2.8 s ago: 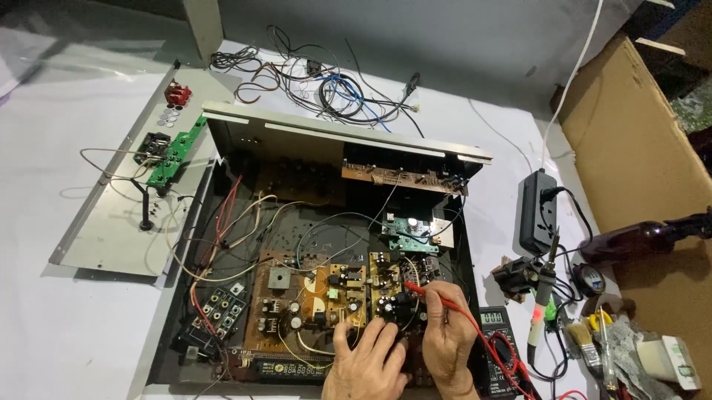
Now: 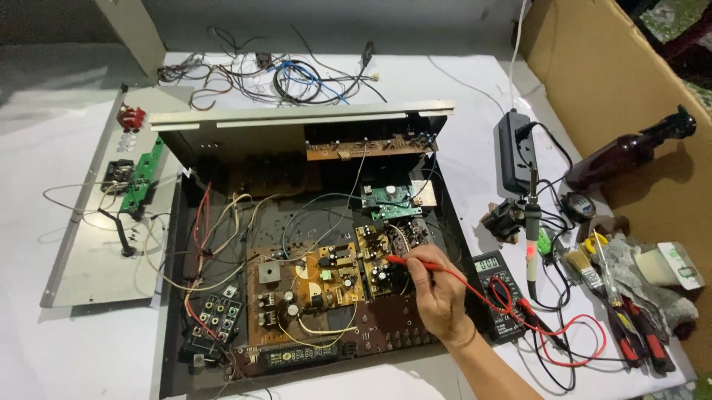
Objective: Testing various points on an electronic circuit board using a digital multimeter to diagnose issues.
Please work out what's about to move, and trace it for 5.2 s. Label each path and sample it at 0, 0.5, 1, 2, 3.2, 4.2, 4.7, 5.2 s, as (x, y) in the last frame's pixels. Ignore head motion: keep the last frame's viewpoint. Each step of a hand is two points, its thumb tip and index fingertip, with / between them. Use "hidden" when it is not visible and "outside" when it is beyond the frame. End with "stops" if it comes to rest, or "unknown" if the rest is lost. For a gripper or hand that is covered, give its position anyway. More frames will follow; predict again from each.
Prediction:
red multimeter test probe: (413, 262) (403, 272) (417, 274) (409, 285) stops
right hand: (413, 261)/(405, 260) (396, 271)/(388, 266) (420, 266)/(411, 277) (408, 281)/(401, 283) (415, 277)/(408, 280) (414, 278)/(406, 284) (413, 277)/(403, 284) (409, 275)/(402, 280)

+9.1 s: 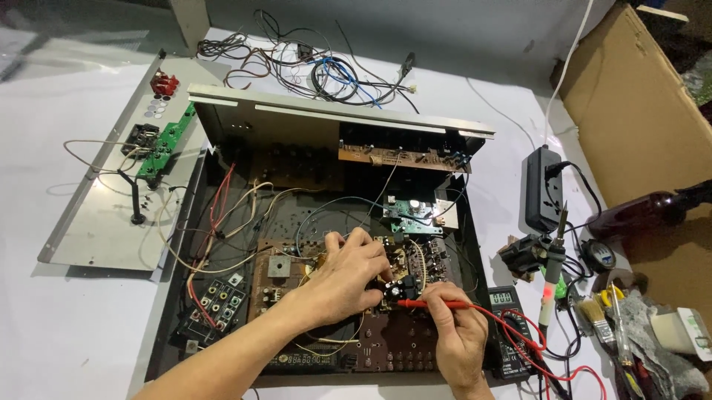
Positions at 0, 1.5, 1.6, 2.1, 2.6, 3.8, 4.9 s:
red multimeter test probe: (428, 303) (429, 303) (429, 303) (441, 300) (427, 311) (429, 318) (431, 267)
right hand: (435, 295)/(424, 303) (437, 295)/(425, 300) (436, 295)/(425, 300) (452, 296)/(441, 291) (429, 310)/(423, 307) (425, 315)/(421, 310) (431, 265)/(425, 263)

